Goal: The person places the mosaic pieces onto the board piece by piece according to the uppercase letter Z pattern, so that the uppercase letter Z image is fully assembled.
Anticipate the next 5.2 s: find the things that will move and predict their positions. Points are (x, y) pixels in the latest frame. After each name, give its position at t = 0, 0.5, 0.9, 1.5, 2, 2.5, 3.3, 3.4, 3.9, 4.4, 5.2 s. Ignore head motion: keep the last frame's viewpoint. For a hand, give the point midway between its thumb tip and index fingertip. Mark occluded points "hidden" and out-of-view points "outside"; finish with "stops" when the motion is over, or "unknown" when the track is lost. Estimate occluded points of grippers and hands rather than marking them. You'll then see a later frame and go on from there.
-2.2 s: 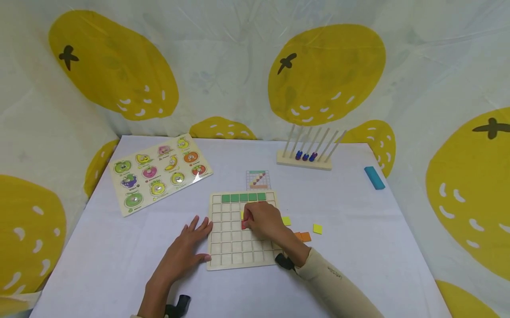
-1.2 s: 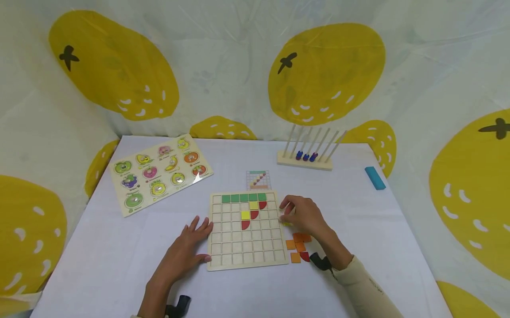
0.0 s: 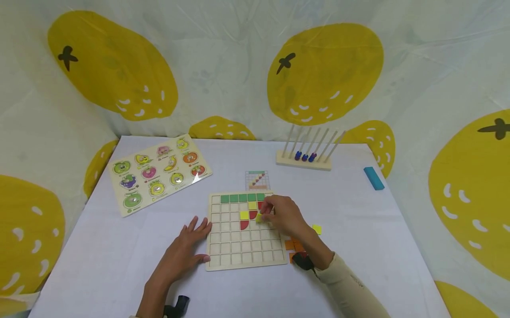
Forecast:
yellow square tile: (259, 218) (236, 225) stops
red quarter-circle tile: (303, 256) (303, 256) (303, 256) (303, 256) (303, 256) (302, 255) (307, 249) (306, 249) (294, 246) (261, 235) (234, 236)
right hand: (266, 218) (242, 224) (240, 225) (259, 219) (302, 225) (310, 255) (312, 253) (311, 253) (302, 248) (265, 237) (241, 236)

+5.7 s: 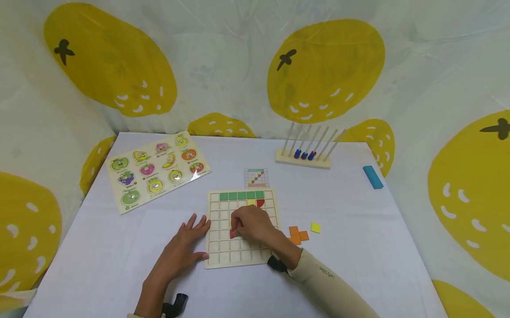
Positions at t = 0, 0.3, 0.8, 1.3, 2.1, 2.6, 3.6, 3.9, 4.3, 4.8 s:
yellow square tile: (316, 228) (316, 228) (316, 228) (314, 227) (311, 226) (284, 219) (225, 231) stops
right hand: (239, 234) (239, 235) (257, 227) (303, 225) (318, 229) (291, 220) (231, 230) (228, 232) (230, 235) (257, 228)

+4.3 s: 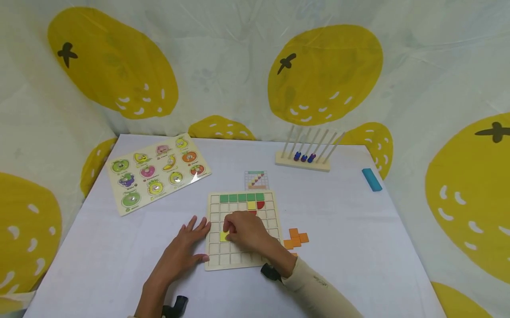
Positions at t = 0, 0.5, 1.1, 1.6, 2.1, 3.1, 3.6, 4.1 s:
orange square tile: (293, 232) (293, 233) (293, 234) (293, 234) (280, 229) (229, 246) (224, 248) (224, 248)
right hand: (231, 236) (258, 229) (297, 231) (299, 234) (286, 230) (234, 246) (230, 247) (255, 242)

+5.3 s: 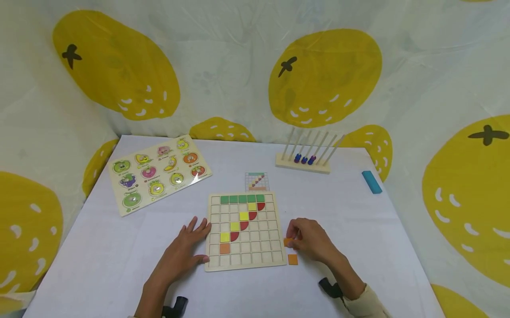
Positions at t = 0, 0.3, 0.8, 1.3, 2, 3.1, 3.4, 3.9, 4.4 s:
orange square tile: (288, 242) (280, 234) (245, 243) (235, 247) stops
orange square tile: (292, 260) (292, 260) (292, 260) (292, 260) hidden (288, 250) (270, 246) (246, 246) (245, 248)
right hand: (294, 242) (285, 235) (250, 244) (240, 246) (263, 248) (291, 252) (272, 246) (247, 245) (247, 246)

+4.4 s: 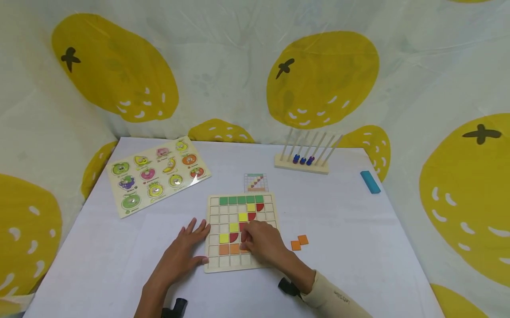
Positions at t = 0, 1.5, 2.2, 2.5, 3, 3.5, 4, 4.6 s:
orange square tile: (296, 246) (295, 243) (274, 235) (260, 243) (255, 247) stops
orange square tile: (303, 239) (303, 239) (303, 239) (303, 239) (303, 239) (303, 239) (304, 242) (288, 238)
right hand: (246, 247) (300, 245) (280, 238) (265, 244) (260, 247) (267, 246) (305, 244) (294, 238)

